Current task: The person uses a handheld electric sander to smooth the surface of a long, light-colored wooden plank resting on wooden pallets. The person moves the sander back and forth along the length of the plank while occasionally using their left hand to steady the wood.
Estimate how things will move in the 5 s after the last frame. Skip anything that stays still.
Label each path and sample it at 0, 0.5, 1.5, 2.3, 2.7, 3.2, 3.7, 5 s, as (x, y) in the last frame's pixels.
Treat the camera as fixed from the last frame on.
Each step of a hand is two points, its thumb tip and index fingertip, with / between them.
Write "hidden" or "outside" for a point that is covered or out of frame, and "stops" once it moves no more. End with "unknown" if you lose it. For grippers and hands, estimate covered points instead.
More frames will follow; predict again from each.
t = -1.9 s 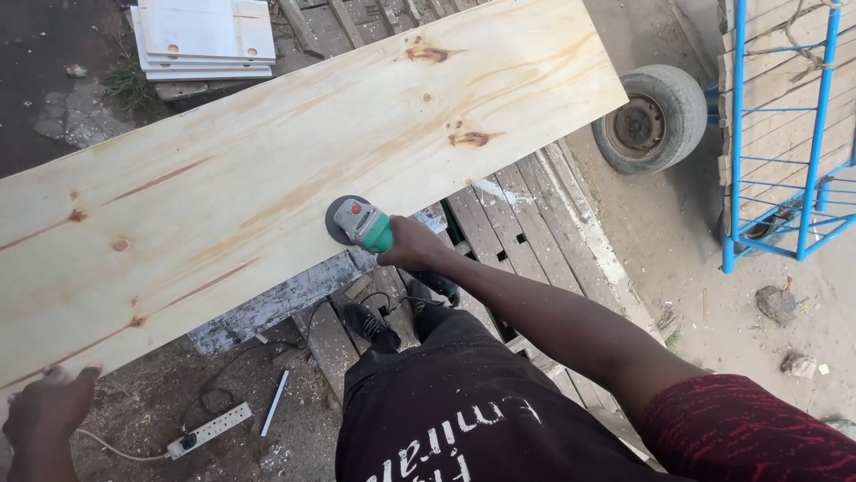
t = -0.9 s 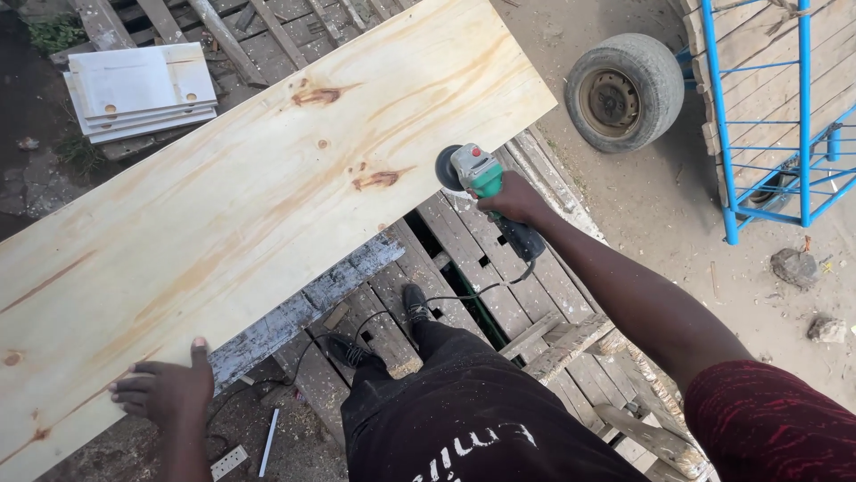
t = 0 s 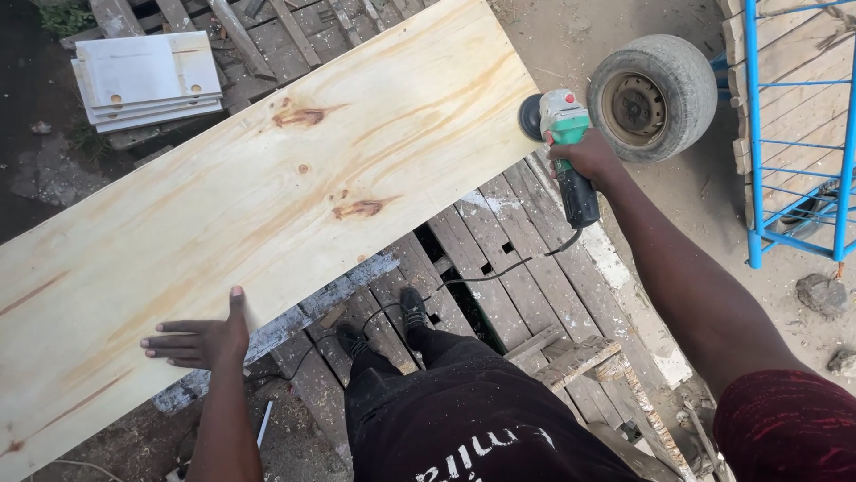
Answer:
green and grey electric sander: (570, 135) (469, 147) (387, 193) (520, 86) (458, 60) (376, 105) (335, 121) (455, 24)
left hand: (233, 286)/(154, 335) (230, 288)/(154, 327) (211, 247)/(155, 235) (211, 229)/(154, 215) (212, 227)/(157, 214) (211, 226)/(155, 214) (209, 225)/(150, 210) (211, 220)/(151, 206)
right hand: (547, 159)/(551, 147) (460, 174)/(462, 168) (381, 219)/(389, 204) (500, 104)/(505, 104) (442, 86)/(445, 84) (378, 128)/(384, 125) (341, 145)/(347, 132) (448, 52)/(452, 53)

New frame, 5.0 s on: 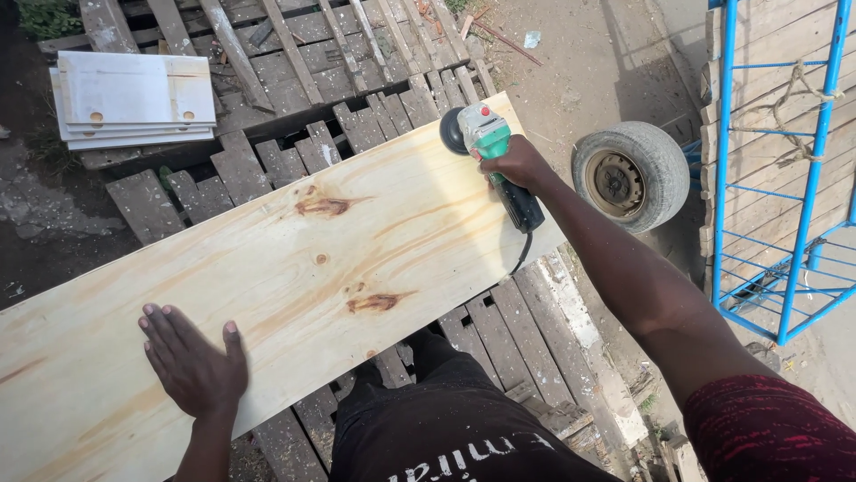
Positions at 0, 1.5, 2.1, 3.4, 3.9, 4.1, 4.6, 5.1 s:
green and grey electric sander: (494, 146) (472, 146) (440, 185) (375, 217) (455, 188) (498, 178) (430, 183) (342, 221)
left hand: (226, 323)/(162, 307) (222, 328)/(158, 312) (222, 331)/(158, 316) (228, 349)/(165, 353) (232, 348)/(170, 354) (236, 348)/(172, 353) (281, 335)/(218, 326) (301, 338)/(244, 324)
right hand: (483, 169)/(487, 170) (456, 172)/(454, 160) (426, 209)/(418, 195) (378, 243)/(385, 231) (449, 210)/(451, 204) (481, 196)/(483, 193) (414, 207)/(419, 199) (346, 249)/(353, 235)

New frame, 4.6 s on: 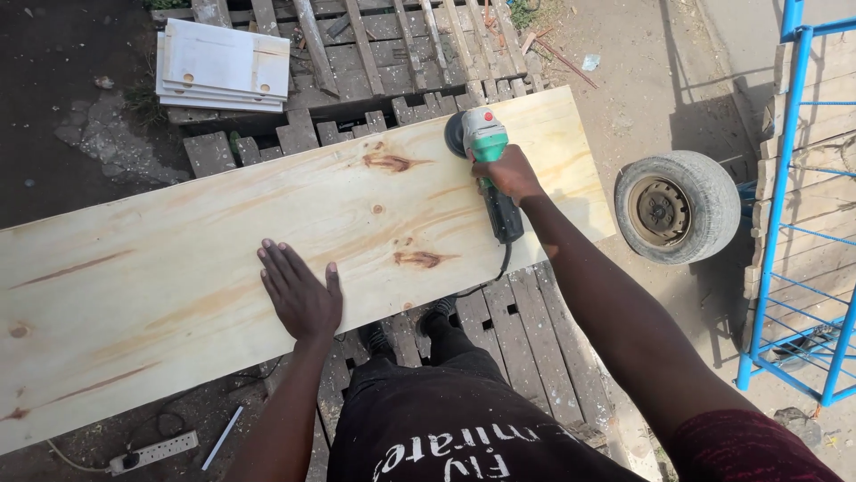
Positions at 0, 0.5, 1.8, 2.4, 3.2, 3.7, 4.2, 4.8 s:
green and grey electric sander: (490, 150) (403, 174) (589, 218) (527, 231) (440, 277) (549, 260) (560, 269) (441, 317)
left hand: (332, 267)/(282, 245) (350, 273)/(303, 249) (426, 188)/(410, 151) (381, 226)/(362, 189) (327, 280)/(305, 243) (327, 300)/(304, 263) (323, 307)/(291, 271) (326, 305)/(284, 273)
right hand: (472, 169)/(476, 165) (403, 199)/(410, 190) (564, 229)/(568, 227) (508, 246)/(510, 240) (432, 302)/(440, 289) (524, 276)/(532, 271) (533, 283)/(541, 279) (439, 343)/(442, 319)

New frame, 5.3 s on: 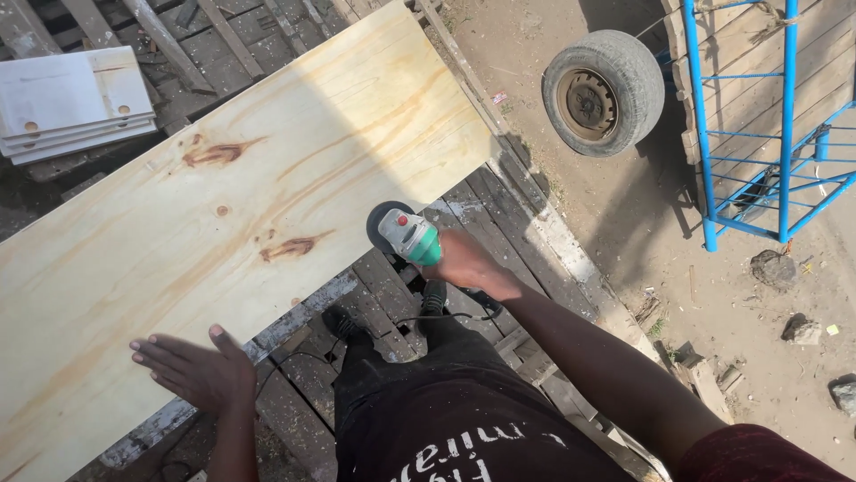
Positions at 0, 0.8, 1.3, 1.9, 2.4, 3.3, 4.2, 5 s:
green and grey electric sander: (424, 246) (522, 126) (508, 99) (491, 45) outside (546, 111) (592, 125) (568, 125)
left hand: (210, 325)/(147, 337) (349, 208)/(293, 203) (349, 194)/(289, 193) (345, 189)/(289, 186) (380, 158)/(329, 167) (421, 141)/(375, 157) (552, 238)/(533, 212) (532, 311)/(541, 333)
right hand: (429, 269)/(417, 253) (523, 152)/(517, 144) (507, 127)/(503, 121) (493, 67)/(485, 63) (468, 14)/(459, 10) (571, 119)/(540, 107) (601, 123)/(591, 126) (560, 130)/(554, 133)

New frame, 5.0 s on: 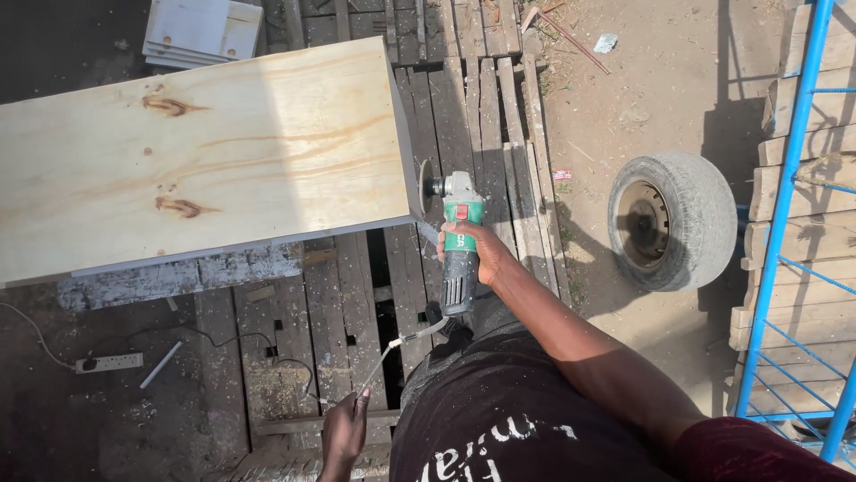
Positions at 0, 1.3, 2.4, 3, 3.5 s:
green and grey electric sander: (461, 229) (435, 114) (436, 100) (439, 137) (439, 127)
left hand: (364, 391)/(364, 419) (410, 351)/(403, 380) (419, 338)/(420, 362) (423, 341)/(422, 372) (423, 356)/(424, 385)
right hand: (446, 230)/(446, 230) (421, 110)/(421, 116) (424, 97)/(421, 103) (421, 130)/(418, 138) (425, 126)/(422, 130)

